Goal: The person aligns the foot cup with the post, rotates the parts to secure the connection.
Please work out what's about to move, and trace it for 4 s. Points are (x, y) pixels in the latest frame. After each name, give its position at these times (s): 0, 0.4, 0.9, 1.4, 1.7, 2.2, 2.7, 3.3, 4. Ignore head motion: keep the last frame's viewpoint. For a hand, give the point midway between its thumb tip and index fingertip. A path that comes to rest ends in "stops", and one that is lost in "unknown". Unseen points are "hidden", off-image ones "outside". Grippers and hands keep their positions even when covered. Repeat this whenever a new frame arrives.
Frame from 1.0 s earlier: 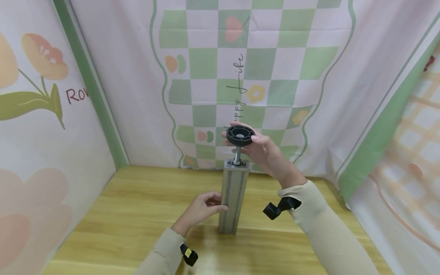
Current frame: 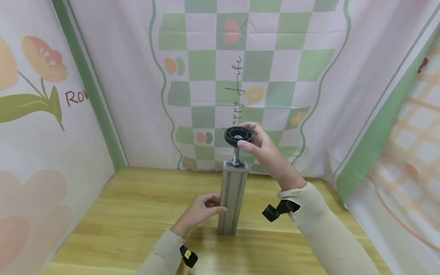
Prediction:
right hand: (249, 134) (248, 135) (249, 126) (248, 130) (247, 133) (247, 135) (250, 123) (247, 132) (249, 135)

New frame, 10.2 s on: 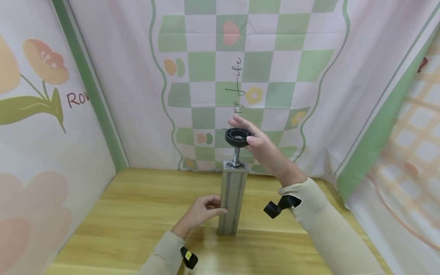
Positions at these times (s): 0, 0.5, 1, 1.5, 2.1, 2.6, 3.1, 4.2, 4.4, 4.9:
right hand: (248, 125) (246, 131) (246, 134) (247, 136) (248, 125) (249, 131) (250, 134) (249, 129) stops

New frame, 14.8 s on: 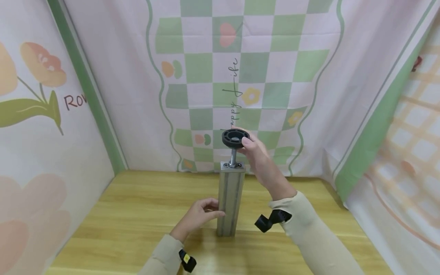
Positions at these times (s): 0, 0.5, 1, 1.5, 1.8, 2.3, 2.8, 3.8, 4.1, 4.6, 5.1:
left hand: (232, 210) (232, 210) (232, 210) (232, 210) (232, 210) (232, 210) (232, 211) (233, 210) (233, 210) (240, 204) (242, 200)

